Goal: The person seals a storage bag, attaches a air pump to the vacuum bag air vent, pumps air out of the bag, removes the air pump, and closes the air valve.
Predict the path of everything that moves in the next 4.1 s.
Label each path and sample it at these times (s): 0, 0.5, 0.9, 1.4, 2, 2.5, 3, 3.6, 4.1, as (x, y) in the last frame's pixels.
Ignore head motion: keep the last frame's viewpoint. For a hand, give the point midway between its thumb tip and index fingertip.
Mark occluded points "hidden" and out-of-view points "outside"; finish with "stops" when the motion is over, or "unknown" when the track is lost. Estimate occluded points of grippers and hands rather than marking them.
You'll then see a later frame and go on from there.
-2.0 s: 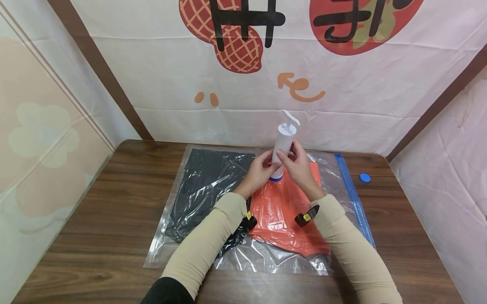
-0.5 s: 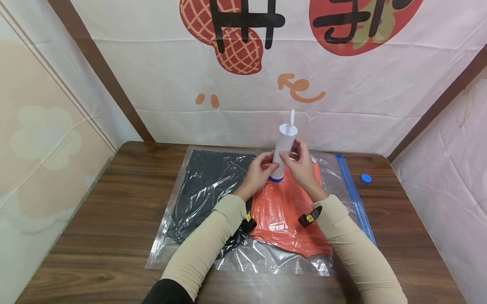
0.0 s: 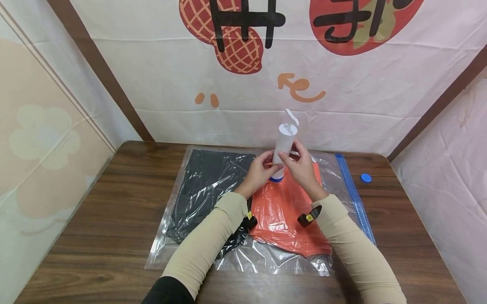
white hand air pump: (283, 149) (282, 147) (282, 145) (266, 145) (241, 156) (200, 166) (156, 172) (136, 176) hidden
left hand: (271, 158) (272, 156) (271, 157) (255, 156) (230, 167) (190, 177) (146, 181) (122, 184) unknown
right hand: (272, 144) (275, 143) (278, 142) (280, 182) (285, 198) (285, 198) unknown

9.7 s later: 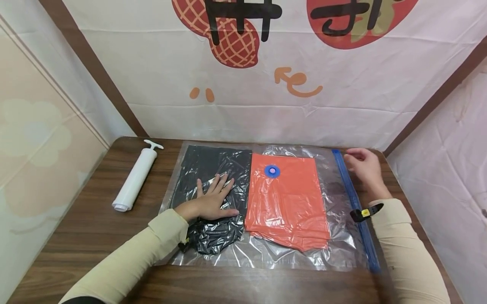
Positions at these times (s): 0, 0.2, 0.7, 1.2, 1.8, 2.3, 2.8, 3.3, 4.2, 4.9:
blue valve cap: (363, 173) (363, 173) (362, 172) (362, 172) (364, 170) (353, 161) (321, 159) (290, 163) (272, 169) (273, 166)
right hand: (335, 154) (351, 158) (351, 172) (350, 173) (352, 170) (339, 161) (308, 160) (278, 164) (261, 171) (263, 165)

